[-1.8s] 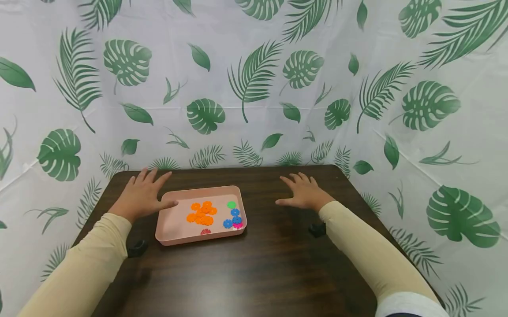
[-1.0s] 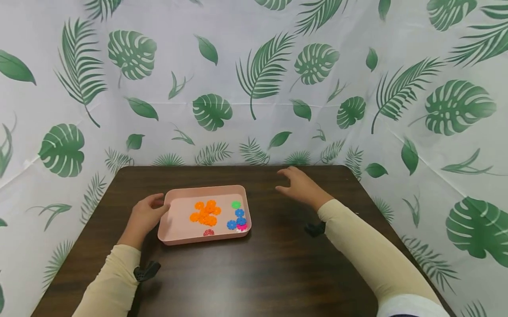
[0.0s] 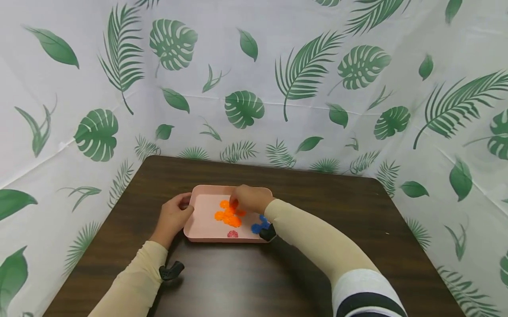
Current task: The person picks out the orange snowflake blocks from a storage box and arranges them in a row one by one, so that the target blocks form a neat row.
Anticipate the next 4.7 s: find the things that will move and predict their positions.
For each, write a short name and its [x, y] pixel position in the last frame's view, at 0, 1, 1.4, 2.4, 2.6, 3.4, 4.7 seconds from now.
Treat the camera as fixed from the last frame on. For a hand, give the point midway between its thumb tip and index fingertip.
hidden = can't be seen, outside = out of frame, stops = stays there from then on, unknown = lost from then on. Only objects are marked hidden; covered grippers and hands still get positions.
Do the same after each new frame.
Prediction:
orange snowflake block: [233, 208] [295, 201] [317, 214] hidden hidden [315, 218] [315, 218]
orange snowflake block: [228, 211] [228, 211] [228, 211] [228, 211] [228, 211] [229, 209] [327, 216]
right hand: [236, 209] [298, 198] [321, 211] [269, 191] [241, 198] [233, 208] [332, 214]

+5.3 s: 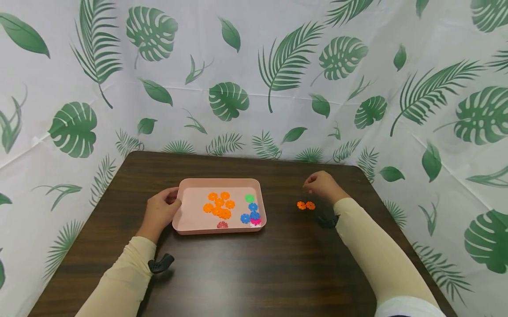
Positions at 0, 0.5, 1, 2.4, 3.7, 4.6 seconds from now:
orange snowflake block: [213, 196] [213, 196] hidden [210, 199] [323, 207] [320, 207]
right hand: [306, 187] [242, 184] unknown

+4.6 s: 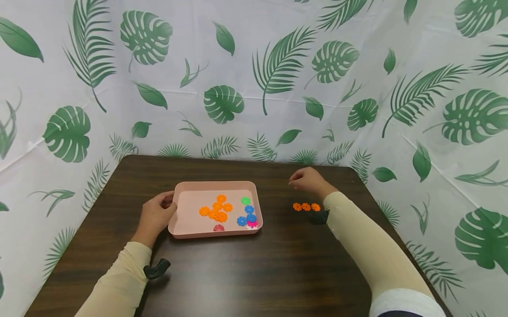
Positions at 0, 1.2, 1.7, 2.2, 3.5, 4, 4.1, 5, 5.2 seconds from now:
orange snowflake block: [219, 216] [218, 215] [225, 211] [274, 189] [325, 208] stops
right hand: [292, 184] [223, 216] [229, 207] [278, 187] [333, 203] [288, 182] [272, 182] [228, 208] [229, 206]

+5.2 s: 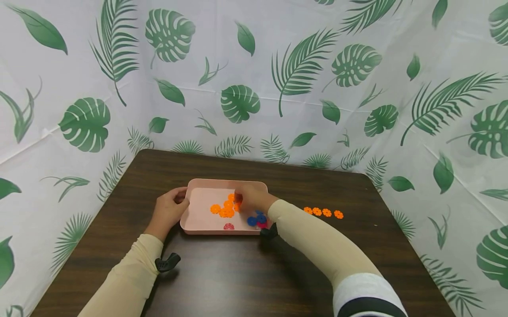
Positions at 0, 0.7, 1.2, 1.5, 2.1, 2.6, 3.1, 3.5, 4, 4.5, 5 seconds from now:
orange snowflake block: [237, 206] [285, 190] [348, 209] [350, 215] stops
orange snowflake block: [232, 197] [232, 197] [232, 197] [232, 197] [232, 197] [232, 197] [232, 197] [231, 196] [233, 196] [259, 187] [334, 206]
right hand: [241, 206] [289, 189] [352, 207] [355, 214] [355, 213] [314, 188] [244, 193] [233, 197] [236, 196] [262, 186] [336, 203]

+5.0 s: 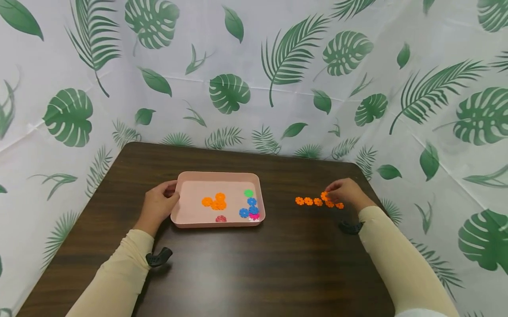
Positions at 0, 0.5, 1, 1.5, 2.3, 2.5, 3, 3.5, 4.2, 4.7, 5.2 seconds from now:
orange snowflake block: [325, 196] [346, 214] stops
orange snowflake block: [220, 197] [220, 197] [220, 197] [220, 197] [220, 197] [220, 195] [228, 194] [285, 181] [335, 213] stops
right hand: [327, 194] [349, 212] [347, 210] [298, 182] [220, 195] [223, 196] [230, 191] [289, 181] [339, 211] [337, 209] [301, 185]

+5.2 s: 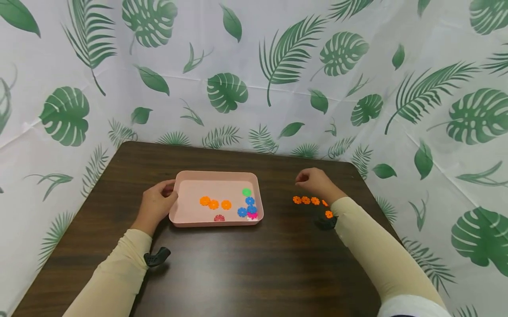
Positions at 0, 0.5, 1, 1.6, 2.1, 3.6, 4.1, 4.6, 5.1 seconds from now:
orange snowflake block: [226, 204] [226, 204] [226, 205] [228, 204] [267, 185] [320, 213] stops
right hand: [298, 185] [232, 195] [226, 206] [229, 202] [268, 184] [323, 196] [274, 182] [222, 201] [215, 204]

